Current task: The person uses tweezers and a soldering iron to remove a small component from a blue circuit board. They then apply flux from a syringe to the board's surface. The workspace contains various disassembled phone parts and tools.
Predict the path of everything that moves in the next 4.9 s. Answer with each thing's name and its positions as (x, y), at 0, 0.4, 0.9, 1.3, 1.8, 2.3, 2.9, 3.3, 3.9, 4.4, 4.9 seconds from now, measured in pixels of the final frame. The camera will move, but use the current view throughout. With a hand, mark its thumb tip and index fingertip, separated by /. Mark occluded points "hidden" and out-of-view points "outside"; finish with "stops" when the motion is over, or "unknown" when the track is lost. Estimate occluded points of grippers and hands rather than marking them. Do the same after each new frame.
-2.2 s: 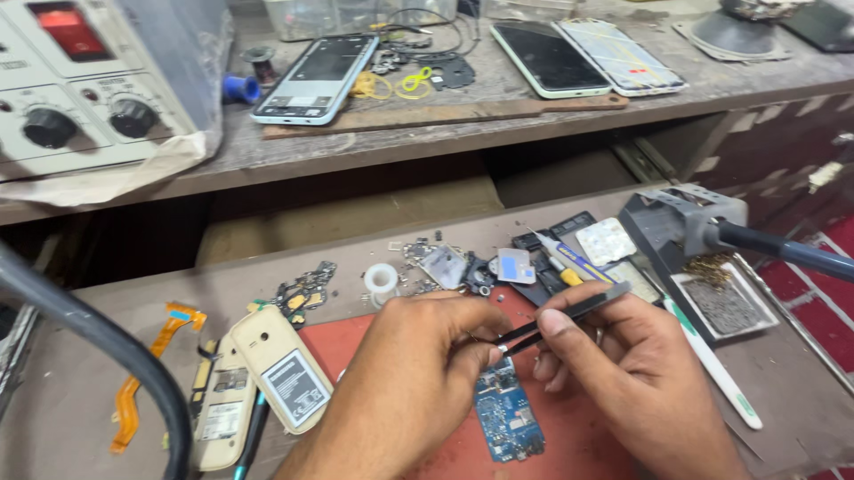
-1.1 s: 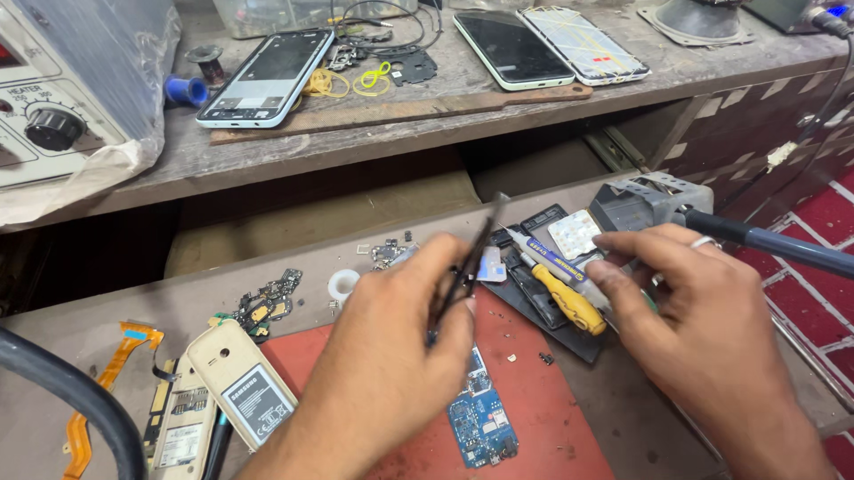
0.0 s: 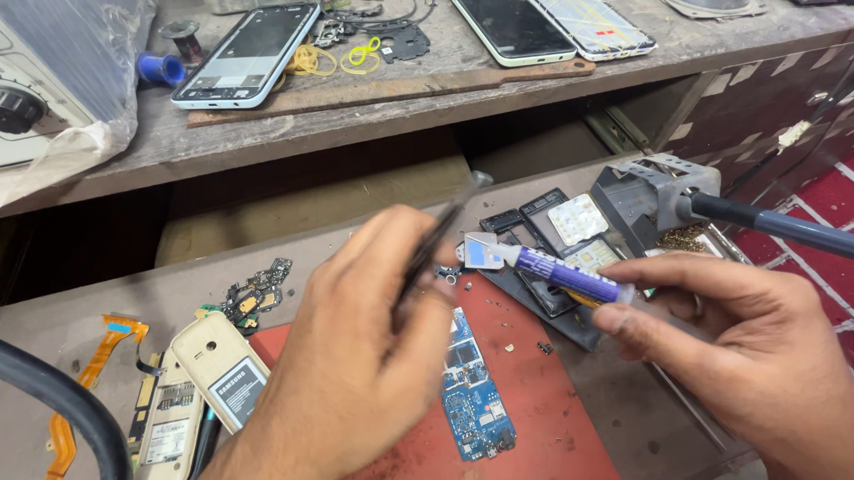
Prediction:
black metal tweezers: (434, 247) (532, 297) (535, 291) (446, 288) (435, 320) stops
flux syringe with purple label: (603, 289) (601, 261) (613, 248) (606, 260) (575, 297) (568, 301) (568, 307) (566, 309) (578, 306) (569, 301) (559, 304)
left hand: (437, 286)/(441, 250) (509, 311)/(529, 275) (550, 308)/(545, 281) (472, 310)/(473, 276) (437, 339)/(439, 307) stops
right hand: (614, 322)/(609, 273) (642, 268)/(742, 183) (606, 262)/(744, 159) (601, 280)/(719, 173) (578, 314)/(683, 209) (576, 324)/(679, 217) (579, 328)/(689, 225) (574, 331)/(689, 230) (587, 328)/(705, 225) (574, 317)/(692, 223) (563, 320)/(685, 235)

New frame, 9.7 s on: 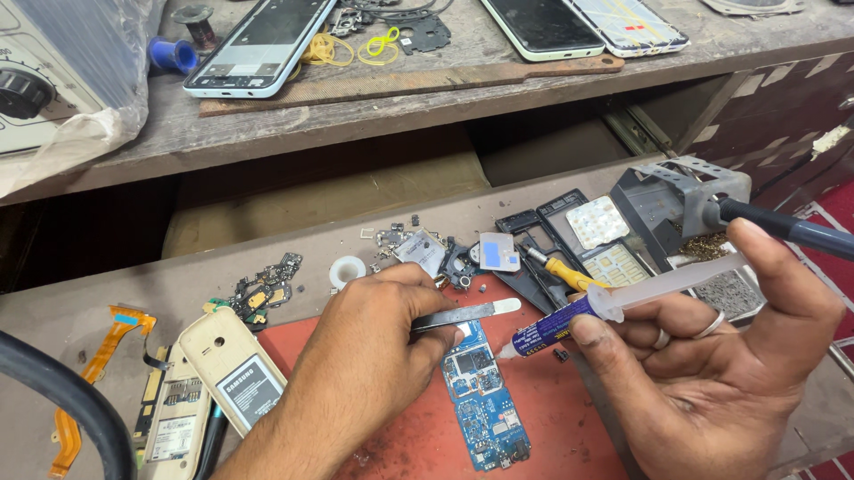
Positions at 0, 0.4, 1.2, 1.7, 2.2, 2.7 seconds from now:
flux syringe with purple label: (604, 303) (599, 299) (586, 299) (584, 300) (586, 303) (588, 307)
right hand: (591, 321)/(741, 235) (588, 319)/(735, 234) (576, 315)/(717, 228) stops

